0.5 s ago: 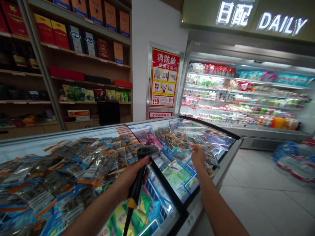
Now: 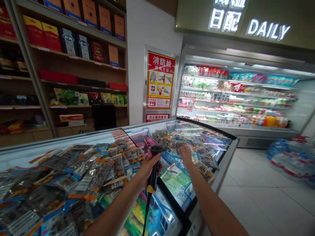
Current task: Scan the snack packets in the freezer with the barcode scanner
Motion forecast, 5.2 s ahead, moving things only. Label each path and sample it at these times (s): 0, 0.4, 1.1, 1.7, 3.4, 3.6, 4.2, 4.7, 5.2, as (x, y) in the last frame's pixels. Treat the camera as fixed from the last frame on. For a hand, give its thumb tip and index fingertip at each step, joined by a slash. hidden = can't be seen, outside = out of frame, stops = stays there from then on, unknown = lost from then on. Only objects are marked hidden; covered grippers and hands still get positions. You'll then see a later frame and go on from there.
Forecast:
black and yellow barcode scanner: (155, 167) (149, 169) (151, 174) (154, 176) (101, 157) (107, 157) (132, 164) (140, 168) (147, 171)
blue-edged snack packet: (177, 149) (176, 158) (181, 152) (182, 153) hidden (129, 156) hidden hidden hidden
orange-edged snack packet: hidden hidden hidden hidden hidden hidden (172, 151) (178, 149) (181, 155)
left hand: (161, 153)/(161, 163) (158, 155)/(159, 164) (161, 158)/(161, 168) (164, 159)/(163, 169) (111, 143)/(110, 153) (115, 143)/(114, 153) (143, 150)/(142, 160) (150, 153)/(149, 164) (156, 157)/(156, 165)
right hand: (180, 149)/(178, 149) (179, 151)/(179, 148) (184, 148)/(186, 145) (184, 147)/(185, 144) unknown

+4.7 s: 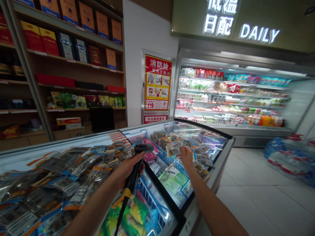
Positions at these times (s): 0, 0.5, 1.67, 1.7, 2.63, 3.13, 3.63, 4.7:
black and yellow barcode scanner: (136, 167) (143, 169) (142, 170) (141, 170) (97, 159) (92, 160) hidden (141, 172)
orange-edged snack packet: (174, 148) (177, 154) (171, 155) (170, 155) (158, 150) (145, 151) (132, 153) (132, 153)
left hand: (145, 152)/(145, 163) (151, 156)/(152, 164) (152, 156)/(152, 165) (151, 156)/(152, 164) (109, 145)/(108, 154) (101, 146)/(100, 156) unknown
right hand: (181, 146)/(179, 150) (182, 147)/(180, 150) (172, 153)/(173, 150) (171, 154)/(172, 150) (159, 150)/(160, 144) unknown

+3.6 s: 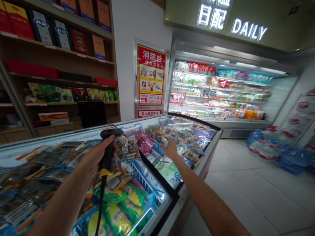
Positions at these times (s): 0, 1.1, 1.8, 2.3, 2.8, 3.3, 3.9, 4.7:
black and yellow barcode scanner: hidden (139, 160) (141, 160) (140, 160) (146, 156) (147, 157) (145, 159) (78, 152)
orange-edged snack packet: hidden (172, 142) (173, 143) (172, 143) (173, 142) (173, 142) (175, 141) (145, 140)
right hand: (162, 144)/(164, 137) (178, 138)/(173, 138) (176, 139)/(174, 138) (176, 140)/(174, 138) (176, 140)/(175, 138) (177, 139)/(175, 138) (179, 139)/(177, 137) (149, 136)/(146, 136)

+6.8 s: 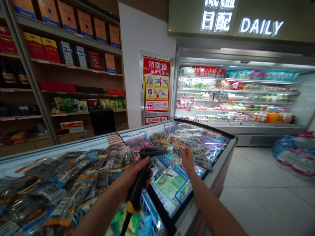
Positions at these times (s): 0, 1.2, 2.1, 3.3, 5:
black and yellow barcode scanner: (142, 176) (88, 183) (144, 176) (143, 177) (77, 185)
blue-edged snack packet: hidden hidden (196, 163) (180, 154) (145, 164)
left hand: (150, 158)/(153, 167) (100, 166)/(102, 173) (153, 160)/(153, 169) (150, 160)/(155, 168) (91, 168)/(91, 174)

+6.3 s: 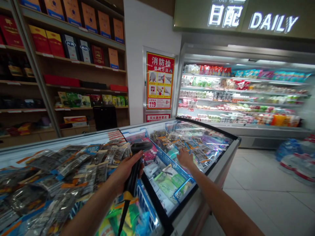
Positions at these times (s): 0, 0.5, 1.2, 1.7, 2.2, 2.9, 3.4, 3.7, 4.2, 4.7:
black and yellow barcode scanner: (135, 167) (140, 171) (142, 175) (127, 169) (77, 180) (91, 179) (130, 170) (133, 165) (136, 168) (142, 174)
orange-edged snack packet: hidden (179, 157) (179, 149) (177, 153) (135, 165) (118, 177) hidden hidden hidden hidden
orange-edged snack packet: hidden hidden hidden hidden hidden hidden (161, 141) (167, 143) (174, 148) (177, 150)
left hand: (144, 153)/(145, 161) (147, 155)/(150, 163) (149, 157)/(154, 166) (137, 152)/(138, 161) (91, 161)/(94, 167) (101, 160)/(105, 168) (138, 154)/(140, 161) (142, 151)/(143, 160) (143, 152)/(144, 162) (150, 157)/(152, 165)
right hand: (178, 155)/(178, 152) (178, 158)/(181, 158) (179, 156)/(179, 149) (177, 156)/(177, 151) (140, 165)/(137, 159) (134, 162)/(135, 156) (162, 147)/(164, 141) (169, 150)/(168, 147) (177, 152)/(176, 150) (180, 152)/(179, 150)

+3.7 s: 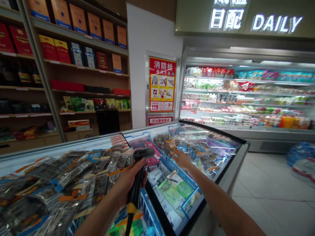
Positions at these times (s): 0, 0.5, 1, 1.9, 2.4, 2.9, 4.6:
black and yellow barcode scanner: (137, 175) (140, 179) (147, 186) (119, 176) (112, 183) (134, 184) (164, 176)
orange-edged snack packet: (172, 148) (180, 154) (182, 156) (168, 159) (145, 163) hidden hidden
left hand: (146, 159)/(148, 168) (149, 161)/(149, 171) (156, 167)/(158, 176) (127, 158)/(129, 171) (122, 165)/(123, 177) (145, 166)/(145, 175) (169, 157)/(173, 167)
right hand: (174, 156)/(173, 153) (182, 158)/(182, 156) (186, 158)/(185, 156) (173, 159)/(171, 154) (149, 161)/(148, 158) (201, 155)/(202, 153) unknown

